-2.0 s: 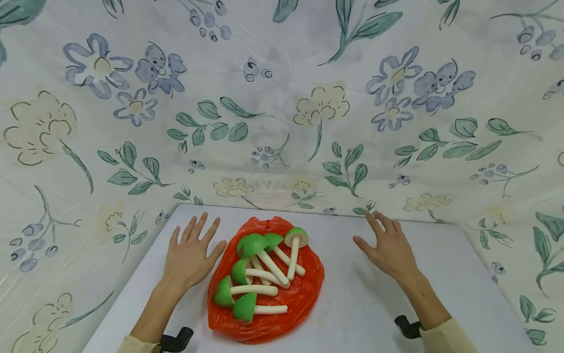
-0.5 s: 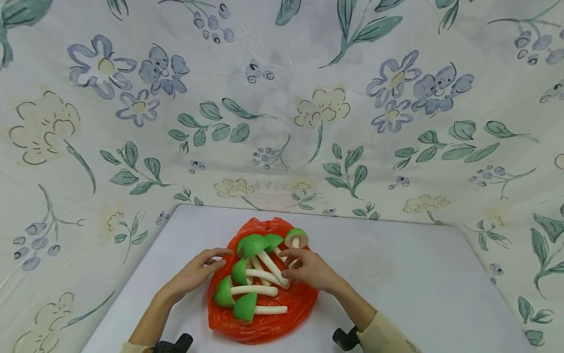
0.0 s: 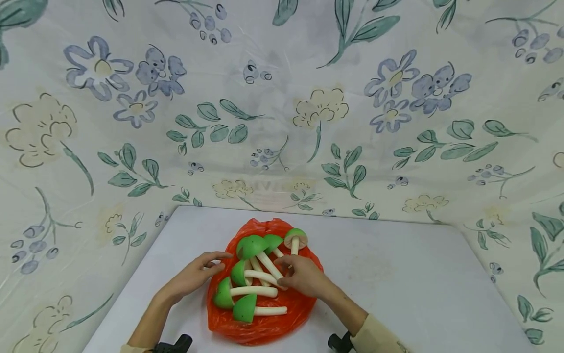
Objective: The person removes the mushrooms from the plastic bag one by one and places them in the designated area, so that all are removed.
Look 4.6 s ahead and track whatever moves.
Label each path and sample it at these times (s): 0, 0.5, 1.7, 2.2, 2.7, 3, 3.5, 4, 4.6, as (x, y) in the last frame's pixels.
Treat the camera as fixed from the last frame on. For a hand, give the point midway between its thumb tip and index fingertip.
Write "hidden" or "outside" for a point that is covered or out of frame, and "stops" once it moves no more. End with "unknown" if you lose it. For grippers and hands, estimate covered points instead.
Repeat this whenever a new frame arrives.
green-capped toy mushroom: (262, 258) (261, 258) (260, 259) (273, 249) (299, 239) (313, 233) (326, 234) (330, 236) (334, 242)
right hand: (262, 272) (263, 272) (264, 276) (272, 268) (291, 260) (302, 255) (313, 253) (317, 255) (319, 257)

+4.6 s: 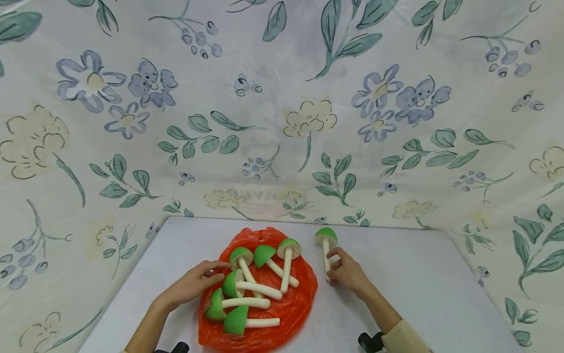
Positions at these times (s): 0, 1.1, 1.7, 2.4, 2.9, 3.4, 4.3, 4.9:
green-capped toy mushroom: (326, 249) (328, 250) (337, 250) (333, 251) (335, 251) stops

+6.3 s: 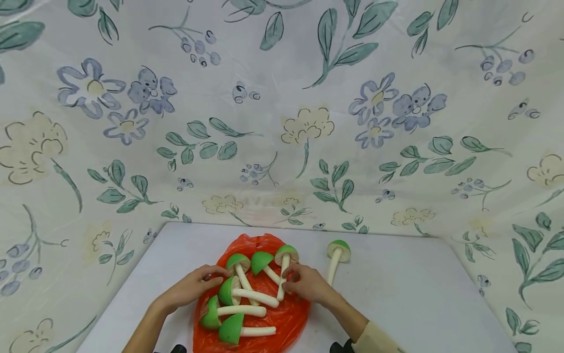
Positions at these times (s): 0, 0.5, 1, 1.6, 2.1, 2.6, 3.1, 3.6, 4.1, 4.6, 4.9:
green-capped toy mushroom: (285, 264) (286, 264) (286, 265) (289, 266) (317, 245) (341, 241) (362, 248) (361, 259) (360, 260) (355, 261) (353, 259)
right hand: (269, 280) (267, 275) (267, 275) (274, 278) (300, 258) (324, 252) (344, 258) (346, 267) (345, 270) stops

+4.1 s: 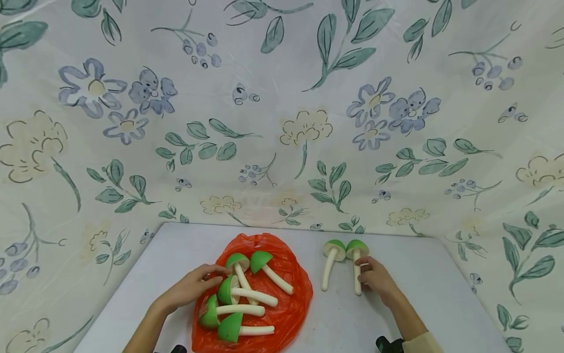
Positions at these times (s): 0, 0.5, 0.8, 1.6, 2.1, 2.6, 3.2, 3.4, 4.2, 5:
right hand: (342, 269) (340, 270) (339, 270) (339, 269) (338, 269) (335, 264) (298, 263) (285, 269) (251, 306) (242, 326)

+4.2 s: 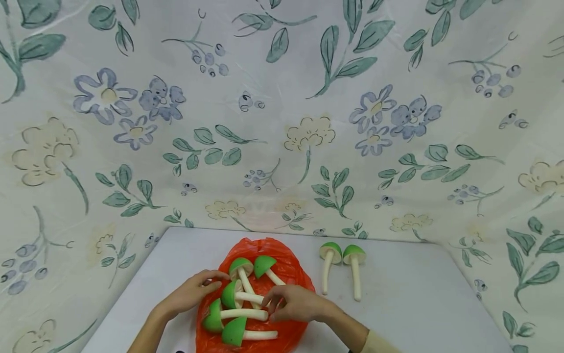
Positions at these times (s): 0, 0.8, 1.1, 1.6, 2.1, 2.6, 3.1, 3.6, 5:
green-capped toy mushroom: (244, 334) (244, 334) (244, 334) (245, 336) (245, 332) (247, 326) (253, 315) (267, 302) (332, 266)
right hand: (255, 310) (246, 330) (243, 331) (242, 333) (243, 331) (245, 324) (250, 313) (264, 302) (322, 270)

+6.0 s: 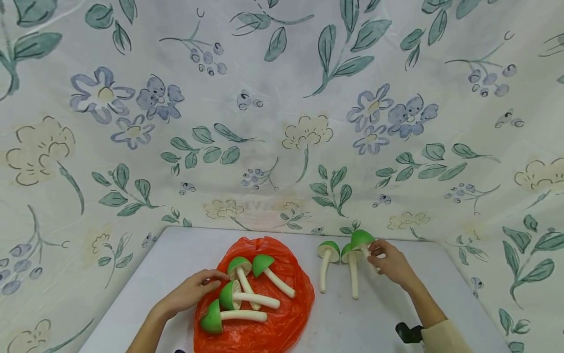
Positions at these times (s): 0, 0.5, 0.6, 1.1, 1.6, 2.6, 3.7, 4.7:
green-capped toy mushroom: (366, 250) (379, 251) (379, 254) (375, 261) (375, 261) (375, 262) (375, 261) (377, 252)
right hand: (352, 253) (365, 255) (365, 257) (362, 266) (362, 267) (361, 268) (363, 266) (336, 257)

